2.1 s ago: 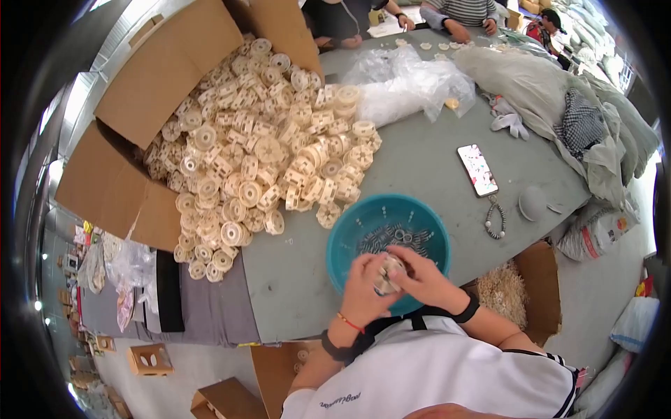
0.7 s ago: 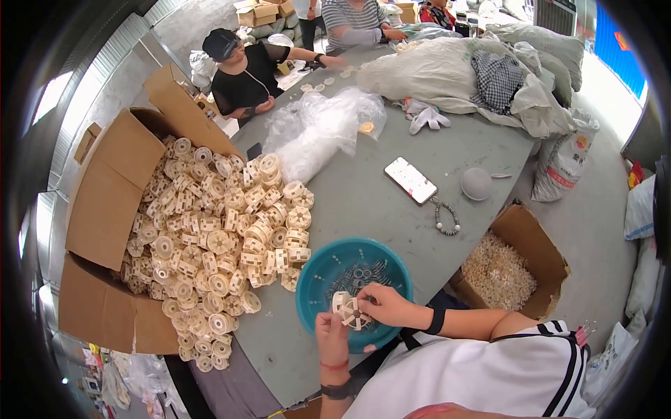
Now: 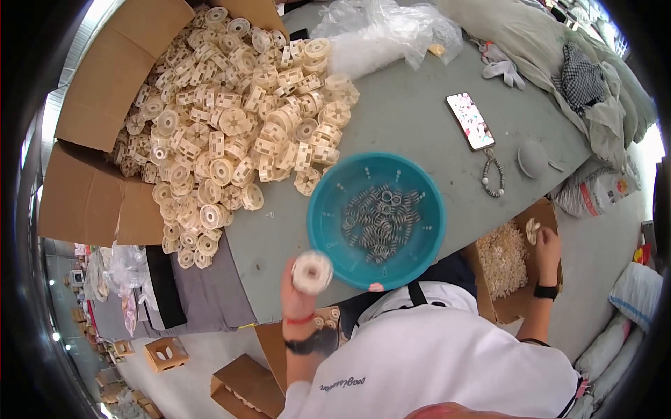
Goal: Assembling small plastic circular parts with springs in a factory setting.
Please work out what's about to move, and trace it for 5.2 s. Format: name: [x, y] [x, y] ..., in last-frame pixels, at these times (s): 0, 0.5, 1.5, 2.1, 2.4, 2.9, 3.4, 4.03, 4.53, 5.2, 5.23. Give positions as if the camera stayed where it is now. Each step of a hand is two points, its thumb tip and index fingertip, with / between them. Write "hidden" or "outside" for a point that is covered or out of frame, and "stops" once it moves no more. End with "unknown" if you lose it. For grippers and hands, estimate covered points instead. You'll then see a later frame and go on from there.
cream plastic wheel housing: [307, 181] [307, 181] [276, 225] [382, 237] [416, 219] [424, 213] [403, 221] [366, 243] [368, 239] stops
cream spoked plastic insert: hidden hidden hidden [380, 233] [417, 215] [425, 211] [405, 218] [372, 238] [374, 235] stops
left hand: [289, 264]/[304, 258] [289, 272]/[287, 269] [273, 229]/[268, 218] [381, 248]/[359, 214] [168, 242]/[163, 244] [91, 330]/[80, 338] [255, 240]/[248, 217] [386, 243]/[375, 220] [381, 241]/[372, 215] [357, 226]/[366, 209] [354, 226]/[364, 211]
right hand: [543, 231]/[544, 227] [428, 223]/[431, 207] [413, 237]/[410, 227] [388, 243]/[384, 214] [428, 213]/[422, 189] [432, 206]/[428, 185] [421, 216]/[412, 188] [393, 243]/[384, 229] [389, 244]/[384, 235] [392, 236]/[391, 230] [391, 237]/[390, 232]

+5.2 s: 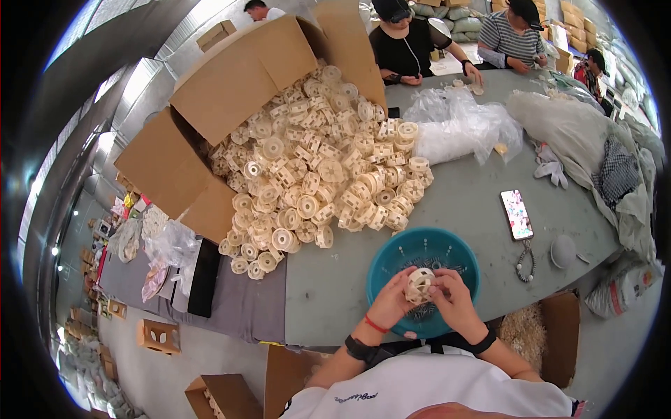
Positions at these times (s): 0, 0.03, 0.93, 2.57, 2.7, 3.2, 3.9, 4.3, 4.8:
cream plastic wheel housing: [418, 286] [419, 286] [337, 337] hidden hidden hidden hidden hidden hidden
cream spoked plastic insert: [423, 287] [423, 287] [536, 297] hidden hidden hidden hidden hidden hidden
cream plastic wheel housing: [324, 237] [324, 237] [324, 237] [414, 287] [413, 285] [407, 289] [412, 291] [401, 290] [405, 288]
left hand: [407, 277]/[417, 267] [405, 276]/[415, 268] [323, 328]/[331, 328] [424, 292]/[419, 277] [424, 290]/[417, 276] [419, 294]/[412, 286] [421, 295]/[417, 282] [415, 299]/[406, 282] [404, 281]/[415, 274]
right hand: [433, 290]/[434, 285] [432, 291]/[432, 286] [543, 296]/[546, 296] [429, 305]/[430, 275] [432, 300]/[432, 278] [425, 299]/[425, 290] [429, 292]/[429, 287] [420, 292]/[424, 290] [427, 287]/[426, 284]

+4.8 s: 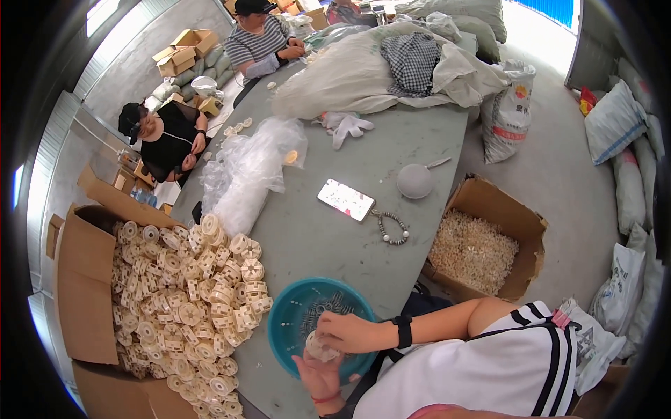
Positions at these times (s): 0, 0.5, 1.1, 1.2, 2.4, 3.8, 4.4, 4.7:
cream plastic wheel housing: [321, 347] [304, 343] outside outside hidden hidden hidden hidden
cream spoked plastic insert: [324, 346] [325, 343] [437, 238] hidden hidden hidden hidden hidden
cream plastic wheel housing: hidden hidden hidden hidden [232, 409] [261, 382] [321, 353] [320, 349]
left hand: [307, 351]/[312, 336] [314, 353]/[302, 341] [300, 413]/[312, 403] [298, 415]/[307, 405] [238, 403]/[227, 414] [259, 384]/[256, 383] [303, 357]/[319, 334] [322, 351]/[316, 334]
right hand: [324, 343]/[324, 338] [329, 339]/[326, 335] [446, 230]/[445, 225] [473, 232]/[474, 225] [355, 322]/[350, 320] [365, 289]/[351, 277] [337, 349]/[315, 348] [342, 342]/[316, 337]

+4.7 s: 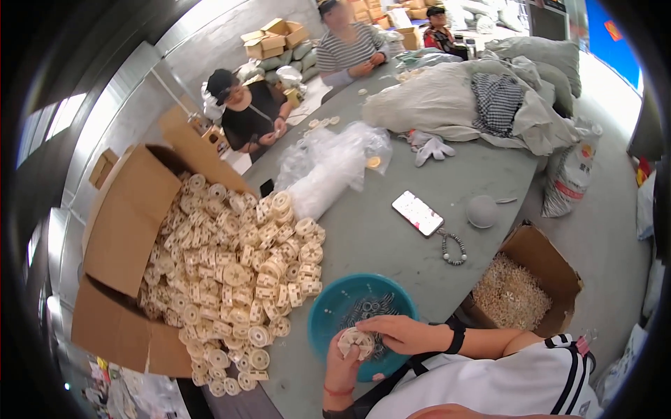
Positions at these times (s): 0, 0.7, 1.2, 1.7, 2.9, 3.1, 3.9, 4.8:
cream plastic wheel housing: [355, 343] [347, 348] [350, 344] [347, 350] [336, 333] [336, 328] hidden hidden
cream spoked plastic insert: [358, 343] [347, 347] [352, 344] hidden [353, 338] [372, 313] hidden hidden
cream plastic wheel housing: hidden hidden hidden hidden hidden hidden [245, 382] [348, 348]
left hand: [357, 345]/[353, 330] [353, 347]/[343, 339] [360, 345]/[345, 335] [360, 346]/[349, 340] [336, 343]/[336, 340] [334, 338]/[336, 336] [267, 377]/[250, 379] [354, 347]/[342, 334]
right hand: [380, 341]/[359, 330] [484, 133]/[495, 93] [366, 326]/[354, 318] [365, 353]/[354, 345] [359, 330]/[360, 325] [385, 307]/[383, 305] [408, 286]/[405, 277] [370, 349]/[357, 334]

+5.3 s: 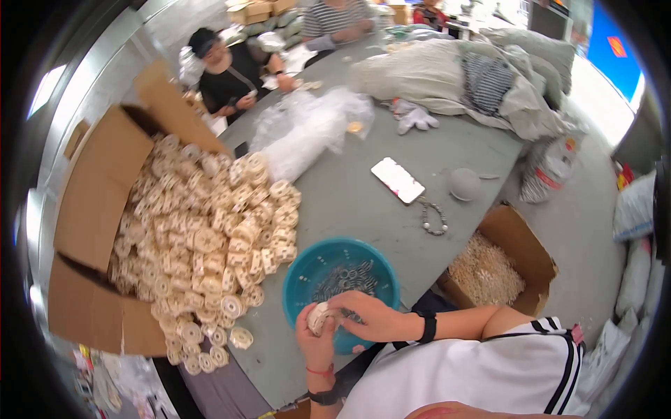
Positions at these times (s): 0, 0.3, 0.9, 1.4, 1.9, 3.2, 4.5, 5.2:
cream plastic wheel housing: [320, 318] [321, 320] [327, 317] [324, 305] [298, 346] hidden hidden hidden
cream spoked plastic insert: [323, 319] [324, 321] [331, 317] [338, 300] [450, 230] hidden hidden hidden
cream plastic wheel housing: [241, 337] [241, 337] [241, 337] [241, 337] [241, 337] [344, 327] [321, 302] outside
cream spoked plastic insert: hidden hidden hidden hidden hidden [349, 330] [340, 311] [477, 266]
left hand: [331, 318]/[314, 305] [332, 319]/[313, 306] [339, 318]/[316, 303] [319, 310]/[311, 291] [286, 352]/[283, 339] [340, 322]/[341, 303] [330, 317]/[327, 318] [316, 414]/[317, 414]
right hand: [343, 319]/[335, 305] [342, 318]/[333, 306] [348, 325]/[331, 309] [347, 285]/[342, 290] [458, 220]/[457, 219] [352, 340]/[325, 306] [349, 301]/[345, 297] [477, 239]/[472, 232]

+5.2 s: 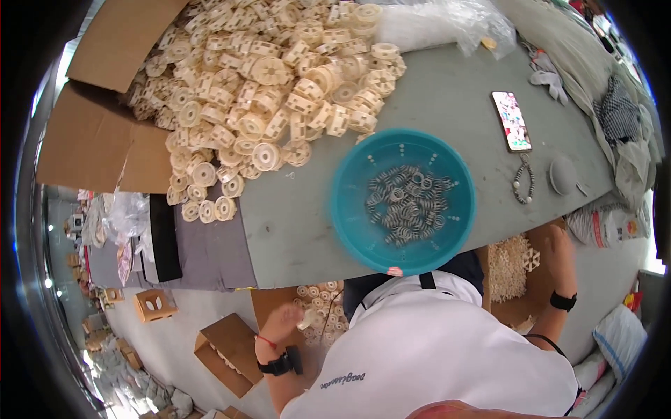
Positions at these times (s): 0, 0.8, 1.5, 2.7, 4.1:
cream plastic wheel housing: hidden [287, 172] [410, 217] [307, 299] hidden
cream spoked plastic insert: hidden hidden [415, 217] [546, 232] hidden
left hand: [300, 308]/[300, 308] [293, 179]/[278, 170] [427, 225]/[420, 205] [301, 292]/[308, 288] [380, 215]/[382, 193]
right hand: [547, 236]/[547, 226] [471, 218]/[465, 199] [430, 225]/[422, 216] [554, 221]/[556, 219] [403, 223]/[398, 195]

